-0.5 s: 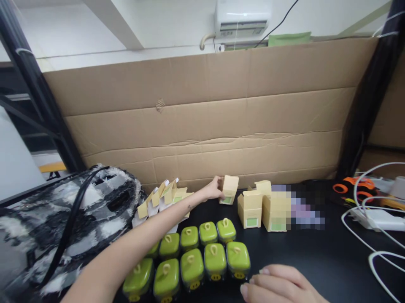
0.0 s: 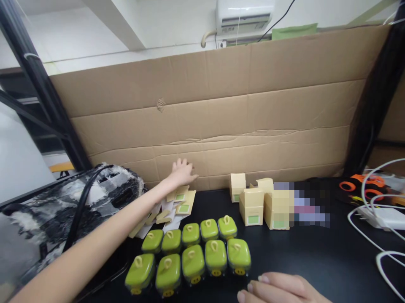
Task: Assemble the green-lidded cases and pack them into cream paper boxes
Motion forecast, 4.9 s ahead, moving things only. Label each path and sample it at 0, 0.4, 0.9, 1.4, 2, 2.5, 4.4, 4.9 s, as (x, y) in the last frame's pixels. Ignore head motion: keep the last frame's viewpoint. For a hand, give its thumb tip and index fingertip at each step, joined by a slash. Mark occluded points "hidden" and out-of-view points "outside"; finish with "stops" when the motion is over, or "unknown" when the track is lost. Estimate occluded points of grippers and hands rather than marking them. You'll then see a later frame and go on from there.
cream paper box: (180, 185) (180, 188) (252, 224) (249, 216) (229, 198) (236, 203) (224, 180) (224, 180)
cream paper box: (157, 194) (157, 194) (157, 194) (157, 194) (157, 194) (157, 194) hidden (206, 179)
left hand: (199, 176)/(197, 169) (187, 185)/(189, 181) (265, 259)/(268, 214) (255, 293)/(276, 235) (237, 221)/(231, 203) (242, 228)/(238, 213) unknown

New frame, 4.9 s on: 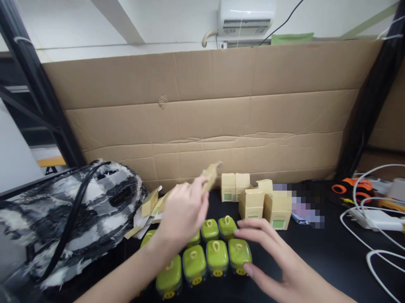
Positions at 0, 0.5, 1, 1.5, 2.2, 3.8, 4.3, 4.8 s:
cream paper box: (208, 179) (245, 218) (238, 215) (230, 218) (231, 215) (233, 200) (229, 199) (229, 199)
cream paper box: (177, 196) (177, 196) (177, 196) (177, 196) (177, 196) (177, 196) (175, 197) (187, 184)
left hand: (203, 194)/(204, 183) (248, 264)/(252, 215) (242, 267)/(245, 223) (237, 239)/(231, 215) (231, 238)/(236, 222) (234, 193)/(232, 185) (172, 210)/(176, 199) (177, 187)/(189, 179)
right hand: (251, 263)/(238, 235) (263, 228)/(256, 201) (267, 238)/(255, 210) (265, 257)/(245, 246) (265, 246)/(252, 240) unknown

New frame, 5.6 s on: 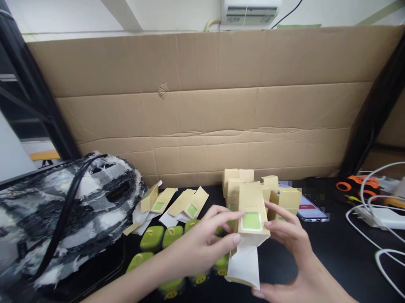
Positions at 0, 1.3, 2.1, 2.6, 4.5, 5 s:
cream paper box: (252, 216) (244, 214) (247, 216) (245, 219) hidden (218, 176)
cream paper box: (190, 206) (190, 206) (190, 206) (190, 206) (222, 198) (239, 218)
left hand: (240, 241)/(249, 217) (245, 238)/(242, 223) (253, 255)/(248, 225) (252, 249)/(251, 238) (212, 195)/(216, 181) (246, 243)/(241, 209)
right hand: (257, 277)/(264, 226) (281, 262)/(256, 251) (274, 247)/(264, 236) (273, 251)/(258, 240) (260, 266)/(252, 237) (269, 276)/(257, 241)

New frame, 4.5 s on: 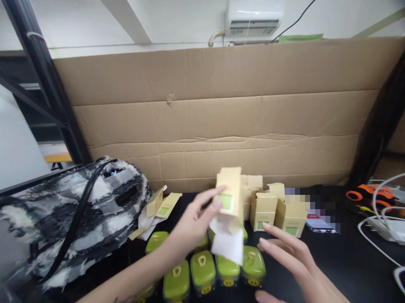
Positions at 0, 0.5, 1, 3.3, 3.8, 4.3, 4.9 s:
cream paper box: (228, 205) (246, 225) (250, 230) (230, 201) stops
cream paper box: (154, 204) (154, 204) (154, 204) (153, 202) (244, 225) (248, 254) (239, 245)
left hand: (218, 202)/(222, 187) (254, 252)/(248, 217) (255, 255)/(253, 224) (155, 204)/(160, 191) (235, 264)/(239, 241) outside/(248, 258) (229, 282)/(243, 255)
right hand: (269, 277)/(259, 246) (278, 288)/(265, 250) (289, 274)/(266, 259) unknown

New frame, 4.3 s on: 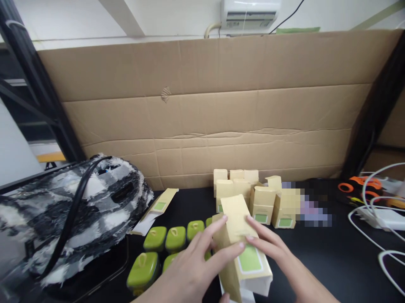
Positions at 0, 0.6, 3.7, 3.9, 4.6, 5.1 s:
cream paper box: (244, 244) (235, 237) (207, 185) stops
cream paper box: (160, 206) (160, 206) (205, 197) (241, 237) (239, 233) (236, 235)
left hand: (221, 291)/(243, 248) (226, 272)/(239, 246) (197, 229)/(205, 213) (246, 279)/(256, 273) (231, 288)/(244, 238) (244, 290)/(245, 255)
right hand: (255, 298)/(245, 240) outside/(246, 256) unknown

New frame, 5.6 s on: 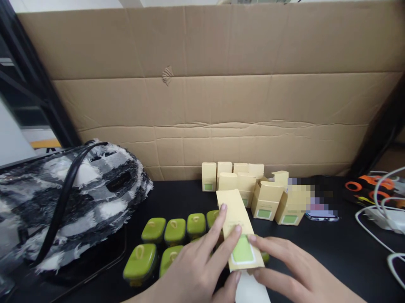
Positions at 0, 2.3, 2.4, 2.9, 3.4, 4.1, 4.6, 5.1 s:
cream paper box: (239, 233) outside outside outside outside outside outside outside
green-lidded case: (254, 257) (254, 257) (255, 258) (253, 245) outside hidden hidden hidden
left hand: (234, 267)/(238, 229) outside/(238, 294) outside/(234, 289) outside/(230, 286) outside/(236, 273) outside/(247, 283) outside/(238, 267) outside/(244, 269)
right hand: (265, 295)/(251, 272) (260, 245)/(255, 234) (258, 246)/(255, 240) (265, 232)/(265, 233) (265, 302)/(263, 302) (257, 285)/(256, 286) (258, 280)/(246, 276) (247, 271)/(246, 263)

